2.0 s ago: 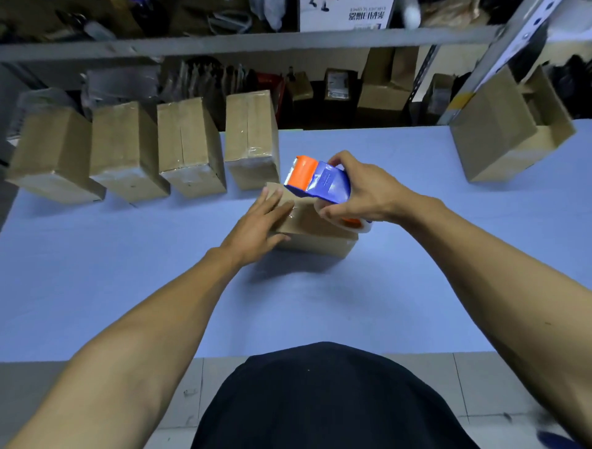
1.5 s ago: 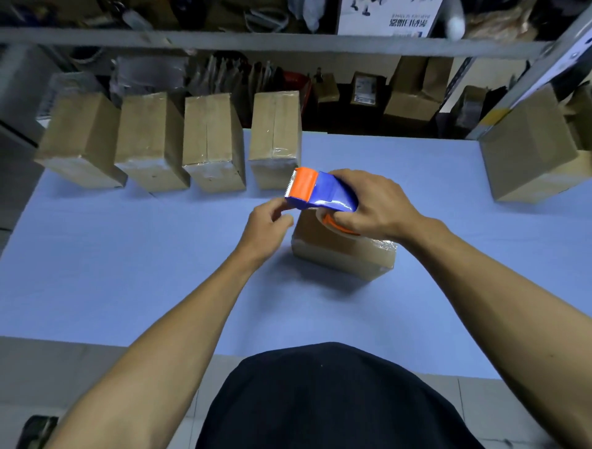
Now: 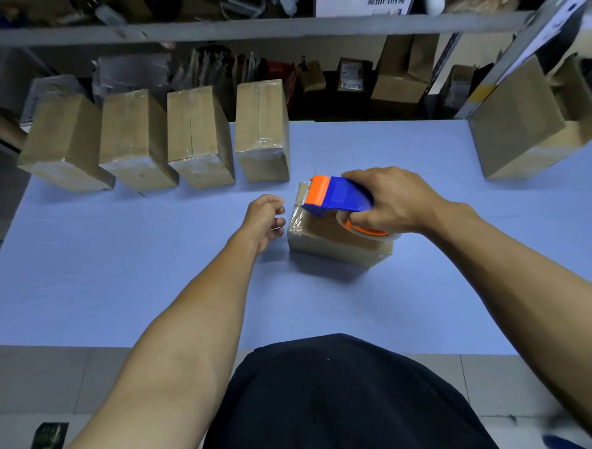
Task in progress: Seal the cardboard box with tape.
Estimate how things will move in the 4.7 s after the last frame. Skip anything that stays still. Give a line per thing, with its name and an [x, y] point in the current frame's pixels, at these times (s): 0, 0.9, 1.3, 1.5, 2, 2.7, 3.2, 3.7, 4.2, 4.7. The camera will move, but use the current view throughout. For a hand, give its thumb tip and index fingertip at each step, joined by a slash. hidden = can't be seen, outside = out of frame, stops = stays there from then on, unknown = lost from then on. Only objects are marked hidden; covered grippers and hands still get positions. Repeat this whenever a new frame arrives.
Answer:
small taped cardboard box: [335, 236] [343, 239] [347, 236] [347, 231] [367, 233] [376, 227] stops
orange and blue tape dispenser: [344, 200] [338, 200] [366, 207] [396, 213] [404, 222] [423, 225] [429, 235] [431, 238] [419, 230] [420, 231]
left hand: [279, 203]/[283, 202] [292, 198]/[307, 213] [290, 198]/[302, 216] [291, 199]/[302, 218] [355, 220]/[347, 196] [382, 251]/[357, 192] [394, 260]/[383, 197] [400, 221]/[385, 198] [392, 218]/[386, 198] [396, 222]/[388, 195]
right hand: [345, 212]/[343, 188] [336, 211]/[341, 188] [366, 218]/[368, 195] [400, 226]/[400, 204] [411, 238]/[402, 212] [425, 241]/[421, 201] [432, 253]/[431, 210] [431, 253]/[430, 213] [431, 230]/[437, 221] [429, 231]/[441, 230]

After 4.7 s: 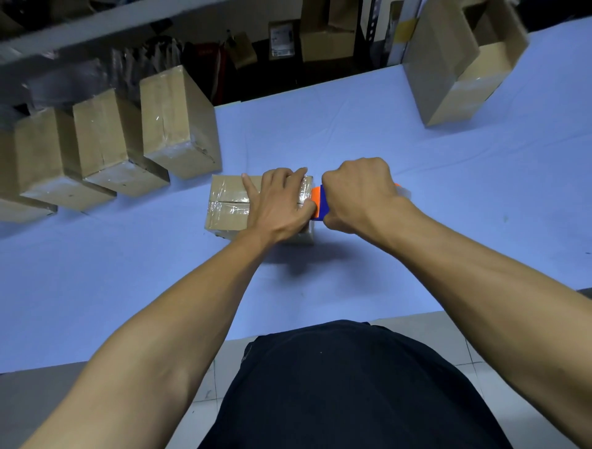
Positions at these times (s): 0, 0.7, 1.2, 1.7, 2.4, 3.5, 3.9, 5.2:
small taped cardboard box: [260, 206] [265, 233] [287, 243] [288, 246] [288, 246] [291, 240] [292, 248] [297, 245]
orange and blue tape dispenser: [321, 203] [325, 176] [221, 184] [173, 185] [266, 194] [284, 185] [295, 189] [379, 206]
left hand: [308, 197]/[302, 169] [278, 189]/[261, 190] [282, 192]/[275, 214] [265, 152]/[266, 157] [255, 182]/[262, 182] [267, 183]/[260, 185] [323, 222]/[289, 174] [324, 230]/[327, 186]
right hand: [333, 201]/[339, 199] [328, 176]/[345, 166] [293, 177]/[304, 147] [293, 178]/[298, 132] [333, 196]/[338, 172] [335, 199]/[334, 167] [337, 198]/[335, 165] [366, 211]/[361, 168]

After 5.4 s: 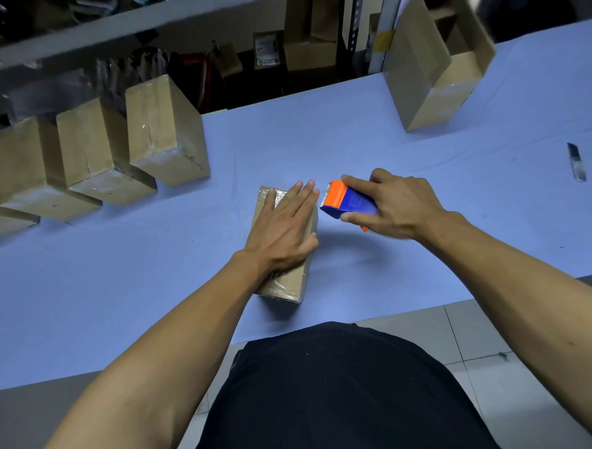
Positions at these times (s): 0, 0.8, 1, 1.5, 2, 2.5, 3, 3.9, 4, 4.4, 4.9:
small taped cardboard box: [285, 245] [282, 246] [276, 249] [262, 256] [255, 256] [188, 208] [174, 194] [189, 187] [190, 189] [190, 193] [215, 244]
orange and blue tape dispenser: [352, 203] [312, 193] [311, 211] [299, 210] [232, 226] stops
left hand: [311, 232]/[313, 189] [314, 233]/[310, 188] [309, 234]/[306, 191] [272, 221]/[266, 193] [240, 201]/[237, 198] [183, 154]/[179, 154] [172, 167]/[174, 169] [197, 173]/[197, 160] [194, 171]/[193, 158] [175, 163]/[193, 162] [226, 212]/[224, 208]
right hand: [343, 212]/[343, 171] [335, 199]/[335, 185] [328, 222]/[335, 205] [309, 231]/[306, 202] [291, 193]/[287, 200] [236, 145]/[234, 153] [229, 156]/[229, 162] [222, 165]/[238, 151] [234, 161]/[233, 148] [229, 161]/[239, 145] [232, 204]/[238, 200]

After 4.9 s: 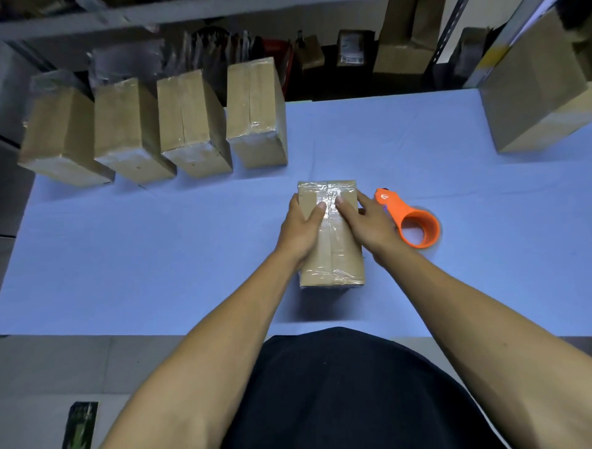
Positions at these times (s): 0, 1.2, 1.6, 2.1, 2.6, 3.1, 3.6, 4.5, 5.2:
small taped cardboard box: [330, 234] [329, 213] [337, 221] [339, 224] [343, 227] [335, 235] [335, 235] [335, 235] [341, 231]
orange and blue tape dispenser: [409, 221] [409, 221] [409, 221] [409, 221] [416, 194] [421, 171] [381, 173] [396, 187] [398, 172]
left hand: [327, 204]/[317, 199] [331, 219]/[325, 183] [326, 213]/[307, 185] [341, 214]/[337, 188] [345, 217]/[338, 196] [356, 132]/[359, 151] [333, 163]/[335, 159] [296, 178]/[299, 174] [311, 203]/[304, 205]
right hand: [336, 197]/[336, 193] [352, 193]/[370, 165] [354, 196]/[354, 181] [378, 201]/[374, 192] [411, 212]/[418, 193] [378, 189]/[405, 159] [366, 191]/[389, 155] [388, 194]/[386, 154] [391, 192]/[391, 151]

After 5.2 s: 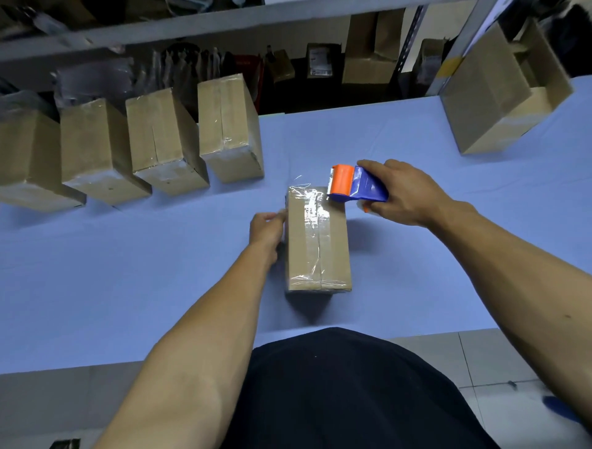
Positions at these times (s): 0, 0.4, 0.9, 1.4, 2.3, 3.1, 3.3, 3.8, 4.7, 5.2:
small taped cardboard box: [317, 241] [316, 244] [310, 248] [317, 250] [316, 248] [280, 190] [273, 193] [272, 195] [293, 234] [288, 232]
orange and blue tape dispenser: [361, 185] [351, 187] [383, 201] [354, 198] [361, 221] stops
left hand: [288, 214]/[281, 217] [307, 194]/[306, 172] [324, 227]/[311, 188] [335, 230]/[323, 197] [291, 203]/[280, 196] [256, 158]/[256, 165] [246, 180]/[246, 181] [261, 184]/[257, 170] [278, 209]/[279, 202] [281, 234]/[268, 213]
right hand: [363, 200]/[360, 161] [355, 203]/[354, 161] [382, 218]/[382, 175] [362, 205]/[368, 188] [353, 201]/[342, 198] [314, 149]/[313, 155] [303, 166]/[303, 170] [272, 174]/[290, 163] [292, 199]/[294, 200] [290, 232]/[308, 208]

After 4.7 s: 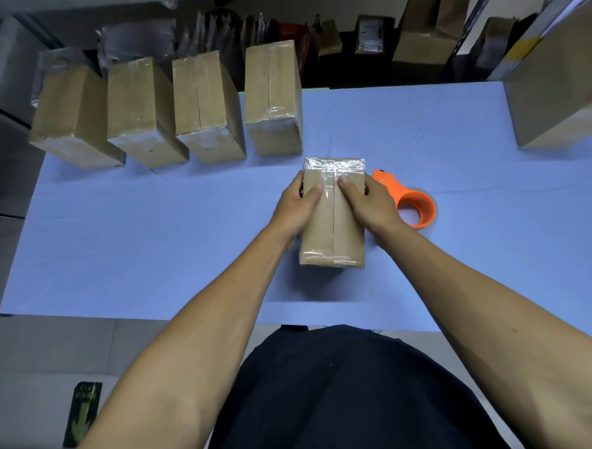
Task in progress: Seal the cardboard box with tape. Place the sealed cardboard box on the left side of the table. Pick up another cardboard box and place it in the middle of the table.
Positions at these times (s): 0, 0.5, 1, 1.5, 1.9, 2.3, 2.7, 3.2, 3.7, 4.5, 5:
small taped cardboard box: [333, 213] [327, 212] [355, 121] [344, 102] [345, 91] [340, 94] stops
cardboard box with loose flaps: [553, 83] [553, 83] [553, 83] [553, 83] [553, 83] [553, 83] [553, 83] [553, 83] [556, 89] [528, 120] [528, 163]
left hand: [321, 185]/[321, 179] [322, 212]/[308, 189] [347, 117]/[340, 102] [341, 85]/[326, 78] [345, 70]/[326, 59] [403, 99]/[398, 58] [516, 110]/[510, 65] outside outside/[585, 37] outside/[569, 81] outside/[579, 133]
right hand: [338, 177]/[338, 178] [331, 211]/[350, 189] [369, 102]/[382, 93] [356, 83]/[366, 75] [359, 71]/[377, 62] [434, 101]/[450, 58] [571, 122]/outside outside outside outside outside

